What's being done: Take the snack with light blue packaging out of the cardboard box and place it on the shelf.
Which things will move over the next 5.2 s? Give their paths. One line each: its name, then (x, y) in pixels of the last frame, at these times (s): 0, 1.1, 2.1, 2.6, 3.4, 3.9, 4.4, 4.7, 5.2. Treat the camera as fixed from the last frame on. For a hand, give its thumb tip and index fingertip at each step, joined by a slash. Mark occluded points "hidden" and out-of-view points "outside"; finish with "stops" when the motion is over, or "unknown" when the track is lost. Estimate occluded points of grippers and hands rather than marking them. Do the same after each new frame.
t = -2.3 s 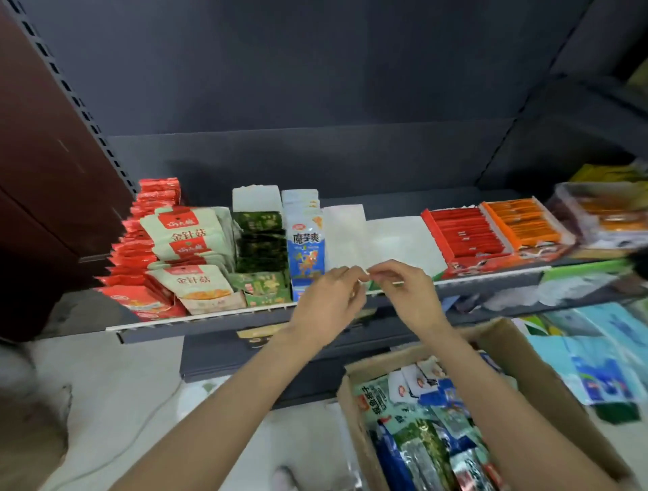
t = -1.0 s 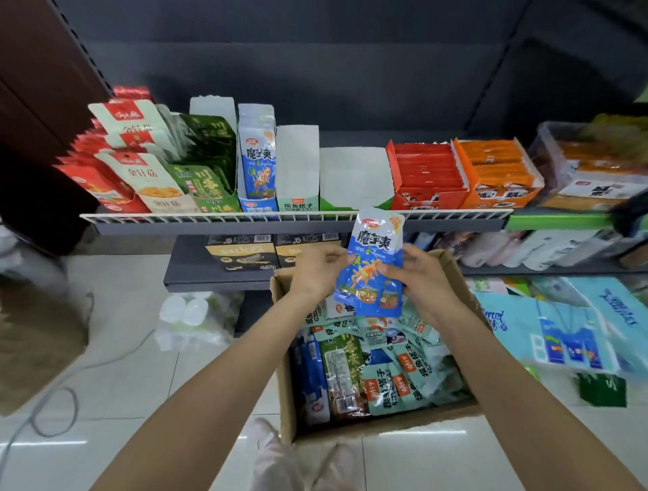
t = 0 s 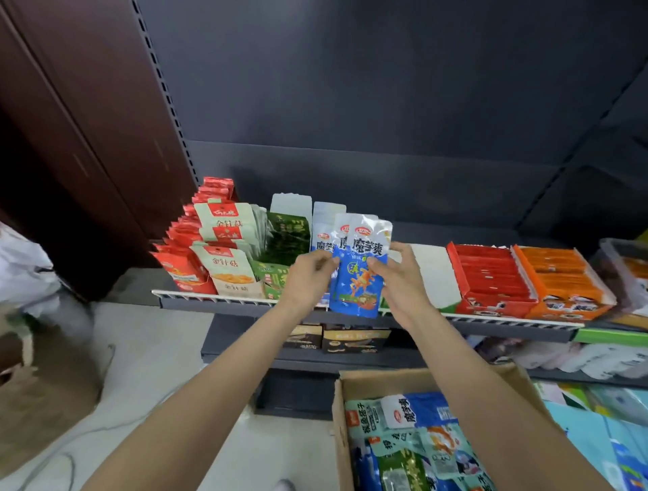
blue konjac snack packets: (359, 266) (328, 263) (324, 257) (324, 257) (324, 257) (324, 257) hidden hidden hidden
blue konjac snack packets: (417, 410) (417, 410) (419, 421) (426, 399) (418, 326) (362, 245) (330, 230) (325, 256) (326, 260)
left hand: (339, 260)/(341, 264) (326, 224)/(331, 211) (365, 448)/(358, 403) (368, 435)/(369, 425) (358, 318)/(363, 317) (327, 277)/(324, 276) (315, 215)/(319, 192) (319, 222)/(324, 190) (345, 255)/(352, 245)
right hand: (365, 260)/(376, 250) (341, 241)/(341, 227) (421, 441)/(414, 395) (434, 400)/(444, 424) (468, 307)/(436, 310) (363, 249)/(362, 246) (336, 232)/(333, 227) (336, 247)/(335, 238) (357, 263)/(351, 253)

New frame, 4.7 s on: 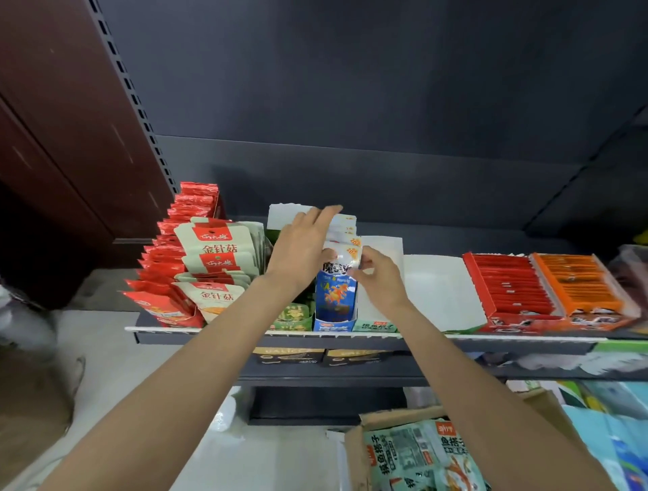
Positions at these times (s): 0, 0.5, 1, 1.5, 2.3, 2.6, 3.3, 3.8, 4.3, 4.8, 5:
blue konjac snack packets: outside outside outside outside (466, 455) (469, 406) (373, 316) (348, 266) (340, 289) stops
left hand: (332, 244)/(337, 204) (368, 287)/(373, 271) (435, 449)/(428, 452) outside/(366, 464) (455, 436)/(456, 426) (432, 383)/(427, 370) (387, 307)/(386, 295) (349, 251)/(345, 223) (325, 260)/(336, 243) (381, 340)/(395, 320) (435, 406)/(440, 386)
right hand: (350, 269)/(348, 258) (380, 293)/(370, 279) (462, 446)/(450, 428) outside/(435, 453) (482, 455)/(479, 447) (507, 391)/(503, 382) (380, 289)/(394, 245) (352, 277)/(352, 269) (353, 282)/(350, 271) (418, 329)/(407, 323) (460, 400)/(448, 394)

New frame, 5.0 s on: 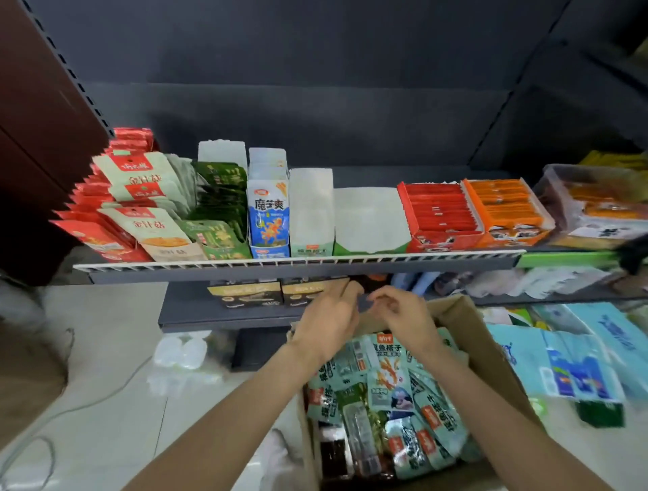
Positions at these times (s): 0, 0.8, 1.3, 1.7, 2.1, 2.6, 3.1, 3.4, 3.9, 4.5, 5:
light blue fish snack packets: (389, 373) (371, 356) (375, 332) (378, 324) (352, 318) (319, 201) (321, 184) (323, 181) (320, 196) (321, 196) (318, 191)
left hand: (351, 308)/(357, 292) (345, 348)/(344, 342) (343, 322)/(343, 322) (367, 316)/(363, 322) (352, 317)/(352, 299) (295, 174)/(303, 170) (295, 147)/(315, 147) (300, 152)/(310, 148) (302, 165)/(312, 159) (302, 167)/(312, 155) (305, 156)/(312, 140)
right hand: (375, 304)/(366, 300) (410, 350)/(405, 350) (414, 338)/(403, 305) (418, 324)/(398, 280) (371, 321)/(344, 282) (319, 208)/(329, 207) (324, 187)/(332, 184) (328, 186)/(333, 180) (324, 182)/(333, 173) (322, 179)/(330, 173) (330, 174)/(339, 162)

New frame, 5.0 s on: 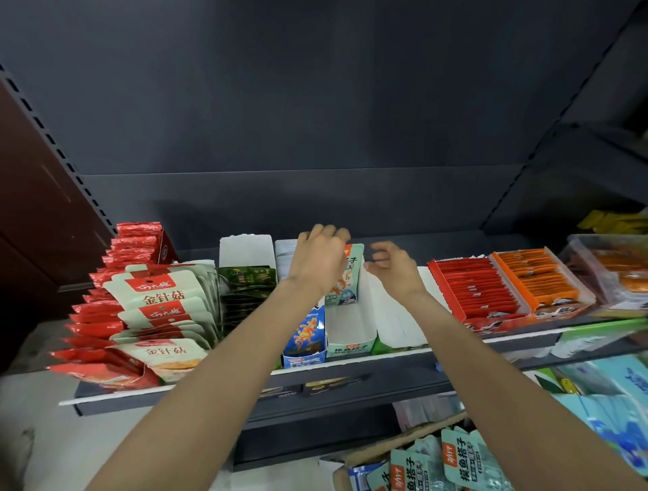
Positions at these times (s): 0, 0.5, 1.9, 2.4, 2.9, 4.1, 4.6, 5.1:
light blue fish snack packets: hidden (490, 480) (469, 420) (385, 287) (348, 278) (337, 277) stops
light blue fish snack packets: hidden (408, 474) (408, 474) (408, 474) (408, 474) (408, 474) (408, 474) (446, 468)
left hand: (342, 247)/(347, 229) (424, 407)/(421, 397) (471, 397)/(451, 394) (371, 269)/(367, 264) (330, 254)/(331, 244) (379, 320)/(381, 308) outside/(419, 462) outside/(425, 481)
right hand: (367, 262)/(372, 247) (455, 413)/(442, 405) (474, 432)/(461, 412) (389, 294)/(385, 279) (359, 280)/(362, 269) (406, 327)/(395, 322) (482, 463)/(471, 440) (498, 476)/(481, 455)

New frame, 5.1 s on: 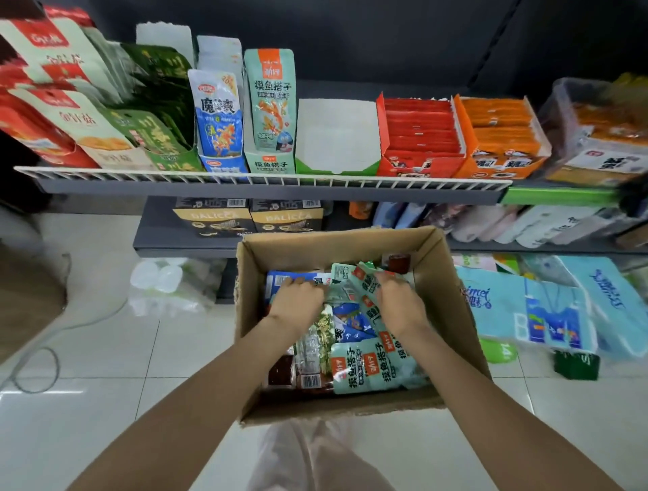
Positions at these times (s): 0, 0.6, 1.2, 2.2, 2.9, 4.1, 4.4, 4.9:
light blue fish snack packets: (349, 286) (336, 235) (304, 175) (269, 77) (275, 113) (273, 107) stops
light blue fish snack packets: hidden hidden (365, 282) (365, 282) (365, 282) (369, 283) (380, 280) (384, 242)
left hand: (310, 297)/(320, 284) (333, 216)/(313, 174) (271, 145)/(270, 98) (252, 23)/(267, 27) (256, 69)/(272, 45) (337, 276)/(333, 273) (355, 279)/(344, 279) (356, 217)/(361, 216)
right hand: (382, 287)/(375, 274) (341, 220)/(335, 210) (325, 142)/(312, 136) (273, 83)/(274, 68) (281, 99)/(289, 82) (378, 313)/(387, 283) (399, 284)/(389, 281) (390, 235)/(385, 227)

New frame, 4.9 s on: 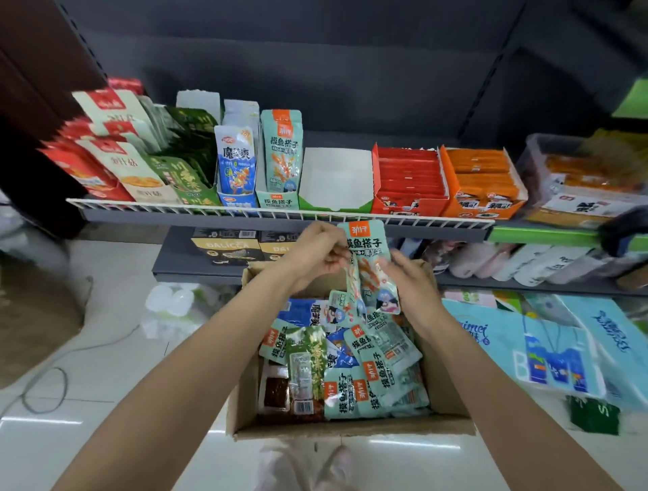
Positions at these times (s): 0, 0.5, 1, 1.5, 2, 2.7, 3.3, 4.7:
light blue fish snack packets: (369, 267) (301, 209) (265, 140) (277, 135) (282, 161) (276, 155) (276, 155) hidden
light blue fish snack packets: (346, 309) (346, 309) (346, 309) (346, 309) (346, 309) (346, 309) (356, 312) (276, 136)
left hand: (344, 244)/(347, 243) (296, 168)/(302, 169) (258, 118)/(259, 92) (265, 109)/(263, 102) (268, 137)/(270, 129) (317, 225)/(319, 221) (334, 305)/(324, 305) (255, 117)/(247, 88)
right hand: (374, 261)/(368, 253) (297, 208)/(294, 194) (268, 142)/(263, 123) (280, 139)/(285, 128) (284, 159)/(296, 139) (335, 243)/(332, 230) (375, 320)/(373, 310) (267, 133)/(270, 123)

